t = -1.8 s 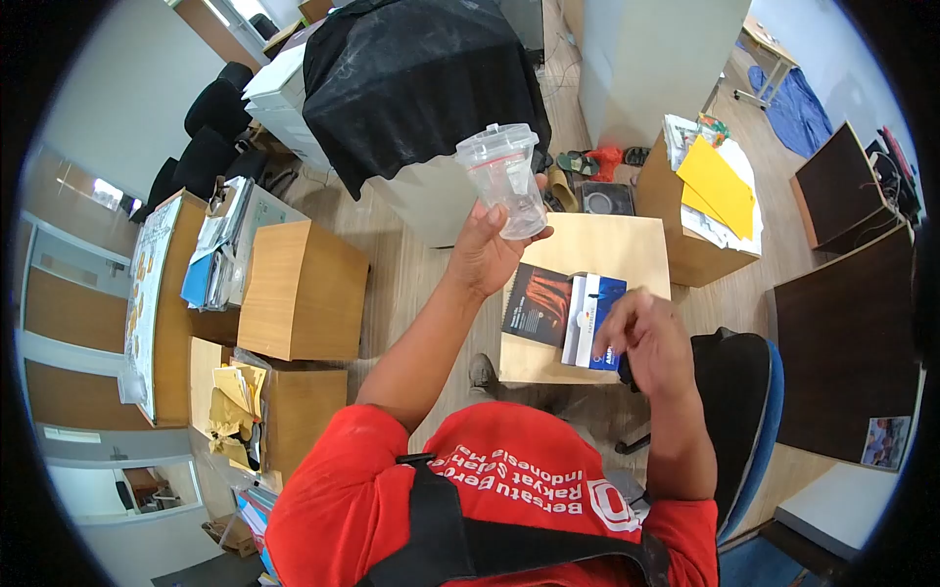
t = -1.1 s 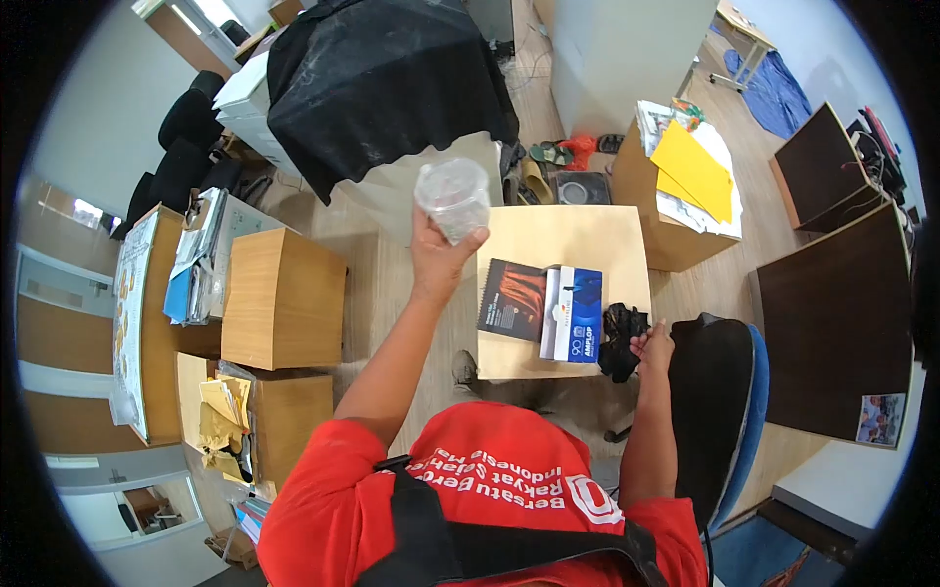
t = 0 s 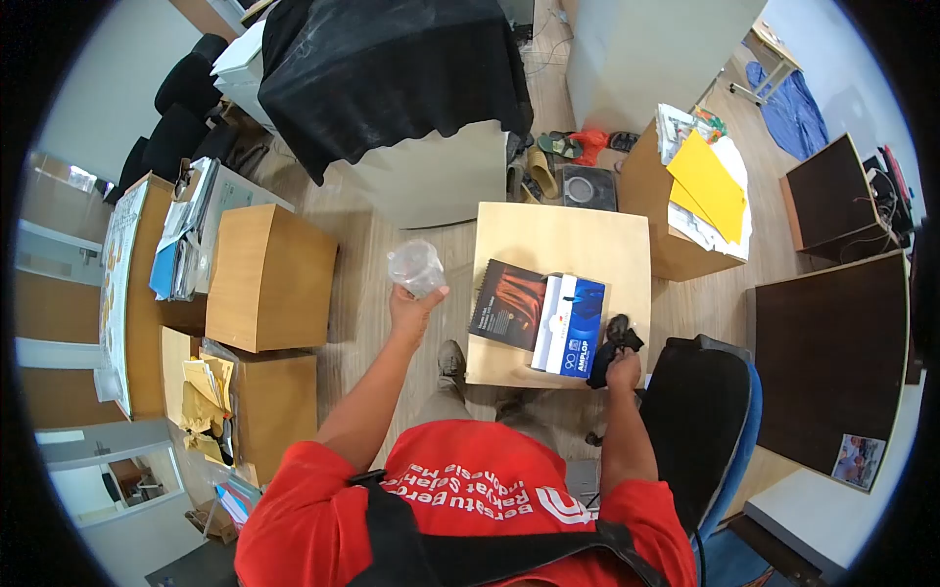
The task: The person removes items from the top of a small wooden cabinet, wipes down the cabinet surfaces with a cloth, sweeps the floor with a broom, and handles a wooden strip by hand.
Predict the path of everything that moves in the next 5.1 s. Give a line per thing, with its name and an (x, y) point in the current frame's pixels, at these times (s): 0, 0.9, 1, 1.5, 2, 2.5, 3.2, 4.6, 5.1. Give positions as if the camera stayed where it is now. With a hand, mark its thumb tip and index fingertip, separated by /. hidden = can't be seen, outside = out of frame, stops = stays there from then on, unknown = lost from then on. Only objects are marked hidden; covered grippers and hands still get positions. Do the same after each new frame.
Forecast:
clear plastic cup with lid: (417, 270) (466, 288) (469, 287) (482, 287) (510, 291) (510, 262) (501, 224) (326, 227) (339, 269)
dark spiral notebook with orange picture: (510, 304) (510, 304) (510, 304) (527, 307) (535, 301) (528, 281) (518, 247) (346, 202) (408, 243)
blue and white envelope box: (568, 326) (567, 318) (570, 321) (592, 330) (582, 336) (605, 331) (581, 325) (589, 322) (589, 322)
white remote control: hidden hidden hidden hidden hidden hidden (478, 295) (456, 286) (461, 293)
left hand: (445, 290)/(422, 264) (482, 309)/(471, 286) (485, 309)/(475, 287) (495, 314)/(488, 289) (519, 320)/(513, 287) (520, 293)/(510, 261) (516, 260)/(500, 216) (340, 256)/(322, 219) (372, 309)/(348, 252)
right hand: (620, 355)/(623, 352) (544, 335)/(592, 311) (551, 338)/(602, 318) (593, 348)/(591, 338) (600, 339)/(592, 333) (602, 344)/(630, 326) (564, 335)/(604, 300) (490, 297)/(505, 286) (508, 278)/(512, 253)

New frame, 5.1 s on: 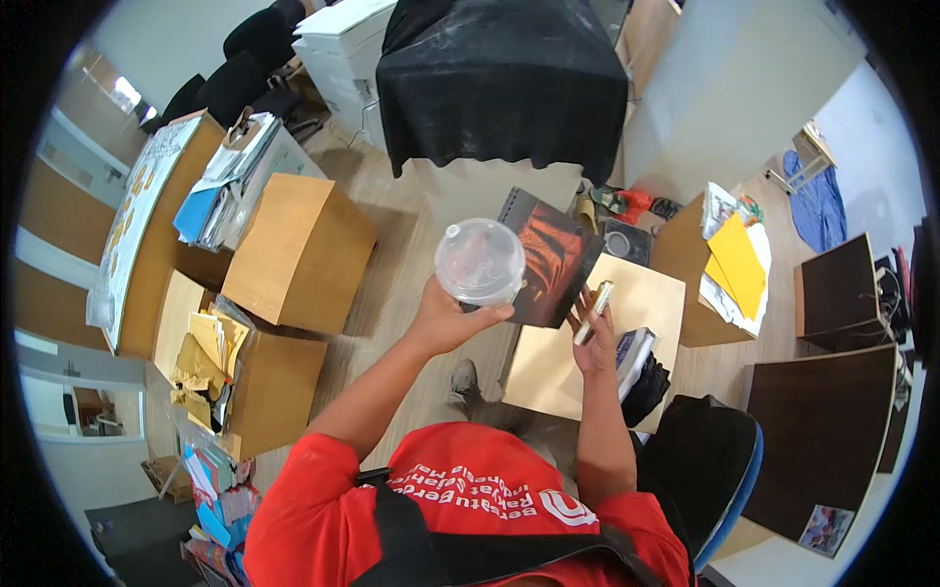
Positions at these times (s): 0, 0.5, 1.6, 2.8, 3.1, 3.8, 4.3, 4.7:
clear plastic cup with lid: (479, 264) (502, 344) (487, 334) (501, 373) (498, 382) (487, 399) (484, 387) (421, 380)
dark spiral notebook with orange picture: (540, 258) (567, 344) (553, 347) (546, 371) (546, 376) (531, 391) (517, 379) (446, 368)
white remote control: (593, 313) (620, 391) (601, 395) (595, 405) (594, 411) (579, 421) (534, 429) (454, 408)
left hand: (507, 310)/(489, 250) (528, 385)/(510, 329) (511, 377)/(497, 325) (517, 404)/(505, 368) (518, 409)/(495, 370) (506, 426)/(464, 367) (487, 415)/(472, 360) (428, 412)/(395, 355)
right hand: (594, 310)/(596, 290) (593, 375)/(602, 352) (579, 381)/(578, 360) (580, 387)/(587, 360) (583, 390)/(607, 360) (559, 408)/(556, 398) (547, 402)/(549, 390) (494, 378)/(494, 363)

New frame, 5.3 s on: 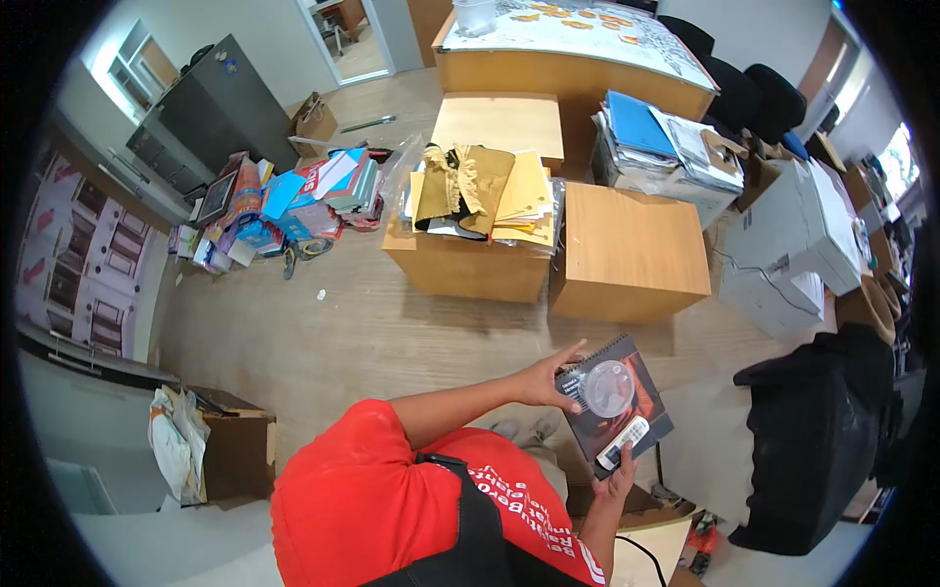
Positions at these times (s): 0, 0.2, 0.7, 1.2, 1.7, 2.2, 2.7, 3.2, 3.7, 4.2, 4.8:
clear plastic cup with lid: (607, 389) (616, 357) (639, 281) (633, 223) (661, 222) (703, 249) (725, 281) (713, 294) (674, 234) (623, 191) (599, 191)
dark spiral notebook with orange picture: (614, 405) (623, 375) (644, 302) (631, 249) (660, 251) (697, 278) (715, 306) (706, 315) (668, 259) (621, 221) (606, 220)
white remote control: (623, 442) (638, 411) (664, 334) (646, 278) (675, 278) (707, 307) (724, 335) (718, 345) (682, 286) (634, 245) (618, 242)
torn brown paper package: (463, 189) (463, 189) (462, 178) (465, 199) (469, 188) (535, 183) (625, 215) (636, 231) stops
large yellow envelope: (514, 192) (514, 192) (514, 192) (514, 192) (514, 192) (514, 192) (514, 192) (514, 192) (514, 192) (466, 211) (522, 203)
left hand: (577, 411)/(582, 342) (586, 376)/(585, 305) (507, 200)/(476, 187) (456, 182)/(448, 187) (462, 165)/(460, 165) (527, 149)/(527, 146) (627, 187)/(623, 183) (645, 224)/(639, 221) (590, 215)/(583, 223) (413, 220)/(402, 228) (474, 209)/(471, 205)
right hand: (628, 444)/(630, 433) (647, 408)/(645, 398) (668, 328)/(666, 323) (652, 264)/(648, 262) (680, 266)/(676, 265) (713, 297)/(709, 294) (732, 326)/(727, 323) (727, 336)/(722, 333) (689, 274)/(685, 270) (634, 228)/(630, 226) (619, 224)/(621, 224)

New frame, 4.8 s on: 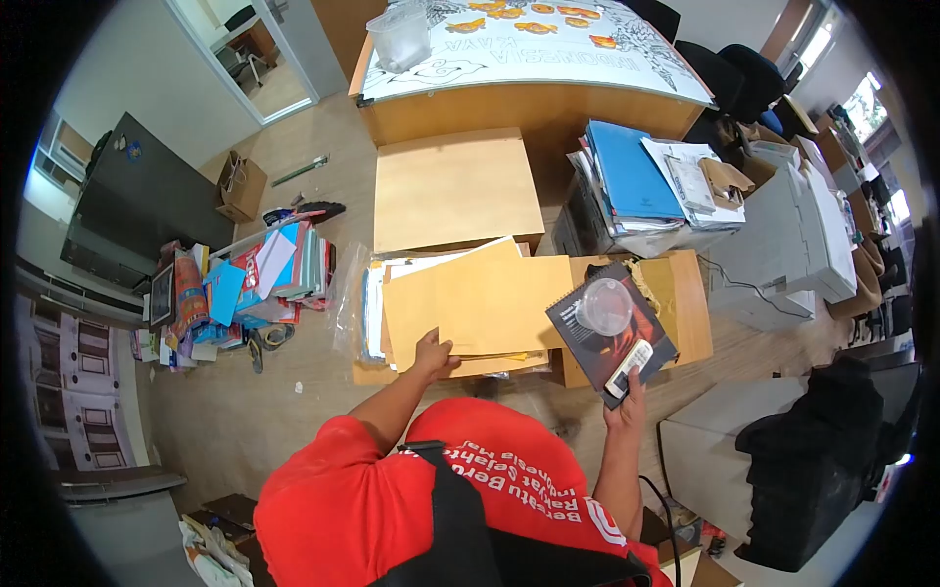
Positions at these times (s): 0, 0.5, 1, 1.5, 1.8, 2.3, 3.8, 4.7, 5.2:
clear plastic cup with lid: (604, 308) (517, 291) (474, 302) (467, 300) (463, 299) (455, 299) (428, 316) stops
dark spiral notebook with orange picture: (611, 333) (534, 309) (508, 311) (499, 301) (495, 299) (491, 299) (457, 312) stops
white remote control: (629, 368) (561, 335) (532, 327) (518, 324) (512, 317) (507, 311) (481, 305) stops
large yellow envelope: (502, 305) (481, 313) (493, 306) (498, 306) (497, 309) (493, 312) (460, 316) stops
left hand: (450, 342)/(444, 330) (432, 330)/(427, 313) (432, 320)/(422, 301) (452, 323)/(439, 292) (456, 326)/(454, 300) (430, 317)/(418, 295) (396, 347)/(376, 338) (553, 456)/(543, 450) (633, 492)/(637, 468)
right hand: (634, 368)/(635, 358) (565, 335)/(563, 327) (529, 325)/(533, 318) (518, 316)/(545, 310) (511, 311)/(543, 305) (549, 328)/(558, 322) (587, 390)/(600, 382) outside outside

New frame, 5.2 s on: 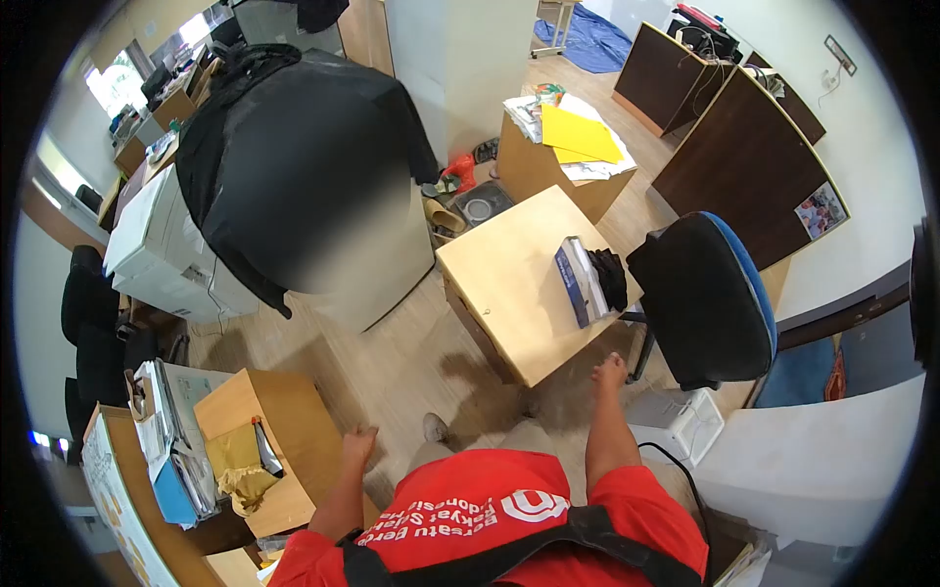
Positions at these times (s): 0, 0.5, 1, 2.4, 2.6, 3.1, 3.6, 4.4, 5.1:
blue and white envelope box: (580, 280) (581, 281) (563, 292) outside outside outside stops
black cloth: (608, 279) (608, 279) (603, 272) (577, 328) (594, 320) (594, 336) (595, 333) (583, 294) (585, 247)
left hand: (375, 429)/(358, 426) (597, 299)/(558, 290) (572, 303)/(559, 300) outside outside outside (256, 583)/outside (502, 362)/(472, 346) (488, 316)/(471, 317)
right hand: (613, 352)/(609, 352) (610, 299)/(603, 299) (613, 284)/(618, 278) (571, 347)/(577, 346) (597, 339)/(603, 341) (582, 349)/(590, 345) (600, 332)/(610, 329) (593, 284)/(601, 279) (570, 233)/(590, 226)

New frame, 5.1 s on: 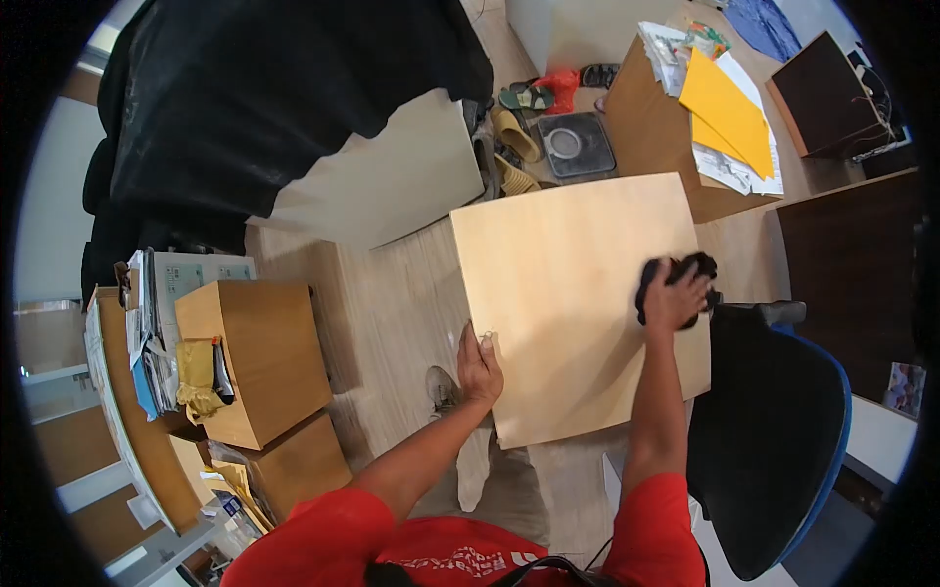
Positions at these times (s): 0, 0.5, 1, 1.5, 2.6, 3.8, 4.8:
black cloth: (676, 289) (650, 261) (649, 265) (645, 257) (628, 262) (683, 359) (638, 409)
left hand: (488, 340)/(469, 324) (480, 345)/(464, 328) (483, 344)/(468, 325) (486, 345)/(469, 325) (515, 416)/(501, 394) (446, 359)/(420, 333) (439, 404)/(426, 391)
right hand: (665, 262)/(697, 265) (629, 245)/(652, 231) (628, 248)/(662, 238) (624, 238)/(656, 228) (601, 241)/(637, 230) (672, 349)/(696, 344) (649, 384)/(662, 395)

